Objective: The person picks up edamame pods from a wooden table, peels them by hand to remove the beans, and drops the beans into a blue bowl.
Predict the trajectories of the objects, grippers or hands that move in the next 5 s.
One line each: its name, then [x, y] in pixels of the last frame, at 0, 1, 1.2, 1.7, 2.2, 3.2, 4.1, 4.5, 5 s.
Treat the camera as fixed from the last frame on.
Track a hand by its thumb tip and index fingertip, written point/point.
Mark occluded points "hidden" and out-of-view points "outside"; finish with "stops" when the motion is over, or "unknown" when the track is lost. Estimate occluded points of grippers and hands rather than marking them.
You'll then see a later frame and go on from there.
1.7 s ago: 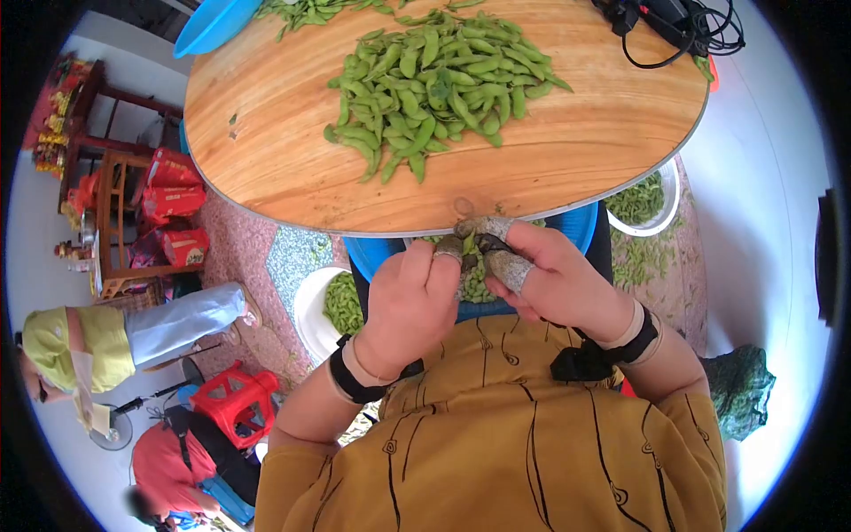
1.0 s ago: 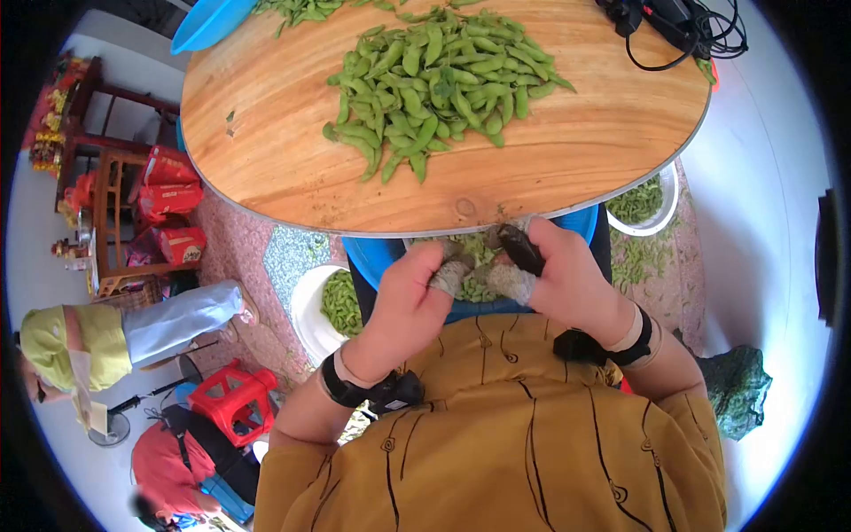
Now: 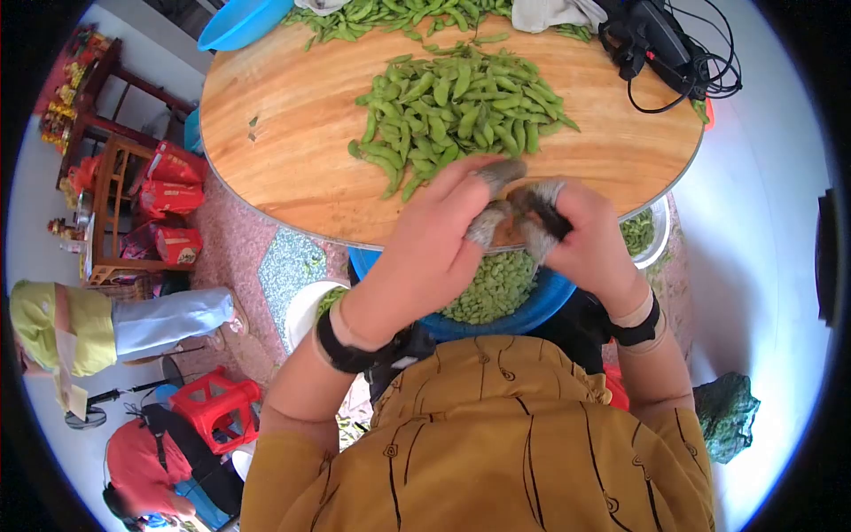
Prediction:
green edamame pod: [512, 206] [515, 251] [518, 265] [506, 239] [510, 245] [501, 271] [504, 275] [505, 269] [517, 284]
left hand: [491, 200]/[513, 175] [499, 274]/[502, 274] [490, 274]/[519, 275] [482, 266]/[483, 260] [491, 275]/[499, 266] [479, 300]/[487, 304] [473, 309]/[475, 304] [472, 309]/[475, 303] [501, 312]/[504, 326]
right hand: [528, 227]/[527, 201] [543, 267]/[510, 242] [556, 275]/[514, 258] [541, 270]/[506, 250] [535, 274]/[504, 258] [514, 280]/[514, 283] [510, 288]/[509, 282] [514, 288]/[512, 279] [527, 296]/[509, 280]

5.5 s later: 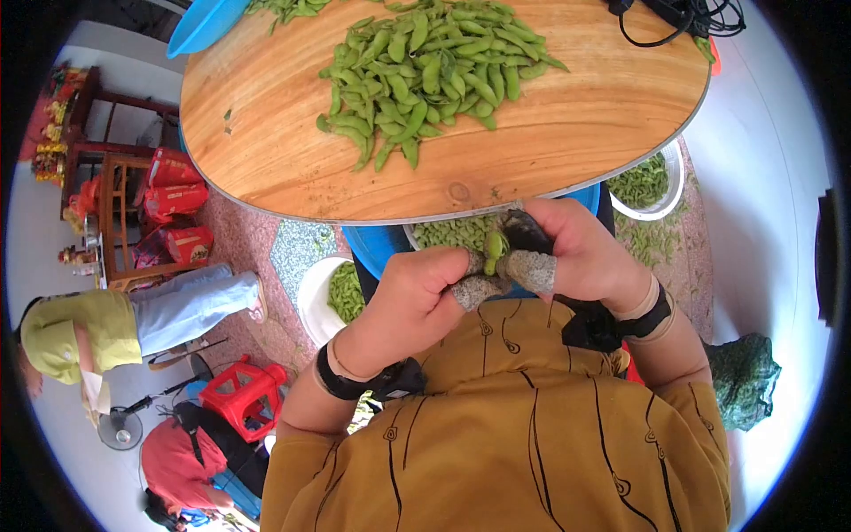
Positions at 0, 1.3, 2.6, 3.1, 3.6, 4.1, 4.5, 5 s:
green edamame pod: [493, 250] [477, 287] [480, 266] [411, 279] hidden hidden hidden hidden
green edamame pod: hidden hidden hidden hidden [503, 94] [468, 173] [487, 195] [486, 235]
left hand: [486, 286]/[486, 281] [452, 305]/[464, 303] [443, 285]/[464, 285] [401, 304]/[405, 287] [429, 265]/[435, 246] [459, 212]/[476, 202] [457, 237]/[487, 211] [479, 274]/[476, 252]
right hand: [503, 268]/[487, 250] [483, 291]/[504, 293] [501, 278]/[510, 253] [511, 260]/[509, 241] [502, 120]/[516, 98] [519, 216]/[511, 175] [534, 230]/[496, 187] [517, 240]/[491, 242]

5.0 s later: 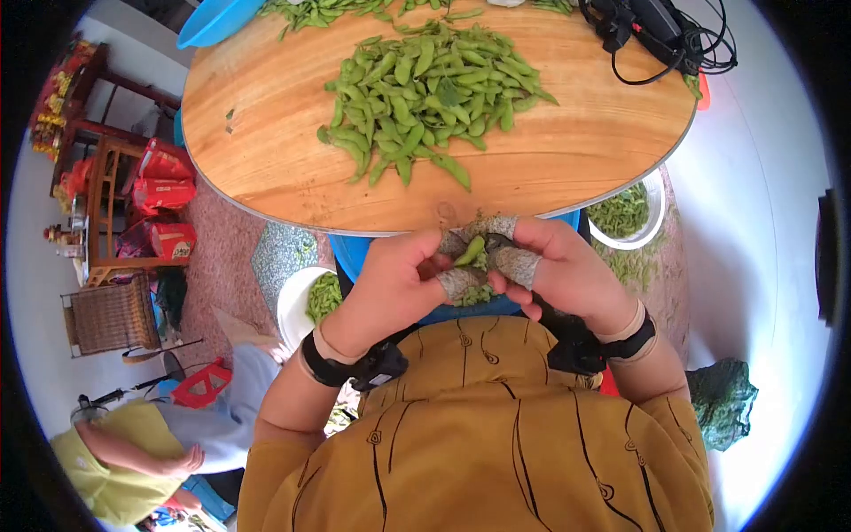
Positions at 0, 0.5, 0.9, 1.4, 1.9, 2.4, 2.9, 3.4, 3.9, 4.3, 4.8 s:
green edamame pod: [471, 251] [469, 262] [467, 278] [464, 296] hidden hidden hidden hidden hidden hidden hidden
green edamame pod: [453, 170] [453, 170] [453, 170] [453, 170] [453, 170] [449, 209] [453, 215] [460, 239] [463, 240] [474, 250] [437, 271]
left hand: [462, 287]/[460, 267] [452, 269]/[463, 264] [450, 301]/[463, 298] [452, 325]/[456, 314] [329, 322]/[317, 314] [444, 238]/[467, 226] [443, 239]/[455, 223] [439, 274]/[440, 251] [442, 265]/[442, 251] [445, 288]/[473, 275] [409, 296]/[411, 292]
right hand: [500, 257]/[476, 257] [509, 278]/[490, 274] [488, 284]/[498, 263] [468, 313]/[489, 307] [477, 190]/[489, 164] [468, 252]/[481, 229] [489, 258]/[473, 213] [491, 258]/[456, 237] [497, 263]/[473, 250] [492, 263]/[490, 239] [472, 280]/[480, 267]

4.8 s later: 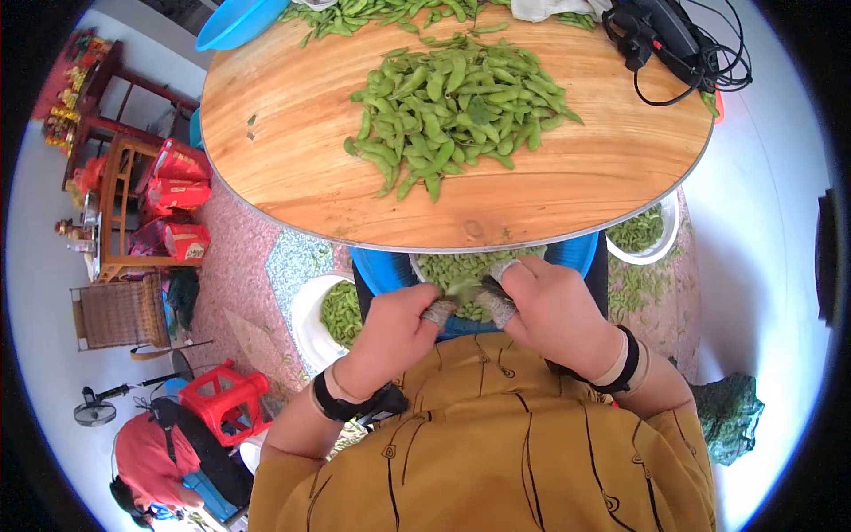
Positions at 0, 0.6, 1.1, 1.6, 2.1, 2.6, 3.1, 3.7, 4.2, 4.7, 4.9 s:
green edamame pod: [463, 289] [381, 324] hidden hidden hidden hidden hidden hidden hidden hidden hidden
green edamame pod: [503, 161] [503, 161] [503, 191] [497, 223] [498, 257] [483, 256] [484, 264] [467, 276] [495, 296] [488, 296] [480, 296]
left hand: [433, 312]/[436, 308] [370, 334]/[359, 331] [447, 269]/[450, 236] [484, 246]/[497, 238] [489, 276]/[485, 252] [472, 279]/[464, 271] [477, 293]/[483, 288] [445, 312]/[464, 305] [470, 304]/[478, 319] [466, 302]/[473, 320] [467, 299]/[465, 320]
right hand: [499, 299]/[508, 287] [490, 308]/[500, 288] [532, 209]/[539, 188] [534, 259]/[519, 213] [529, 265]/[498, 258] [521, 291]/[502, 286] [517, 287]/[507, 276] [508, 302]/[511, 288] [503, 320]/[504, 307] [495, 321]/[492, 310] [487, 326]/[501, 303]

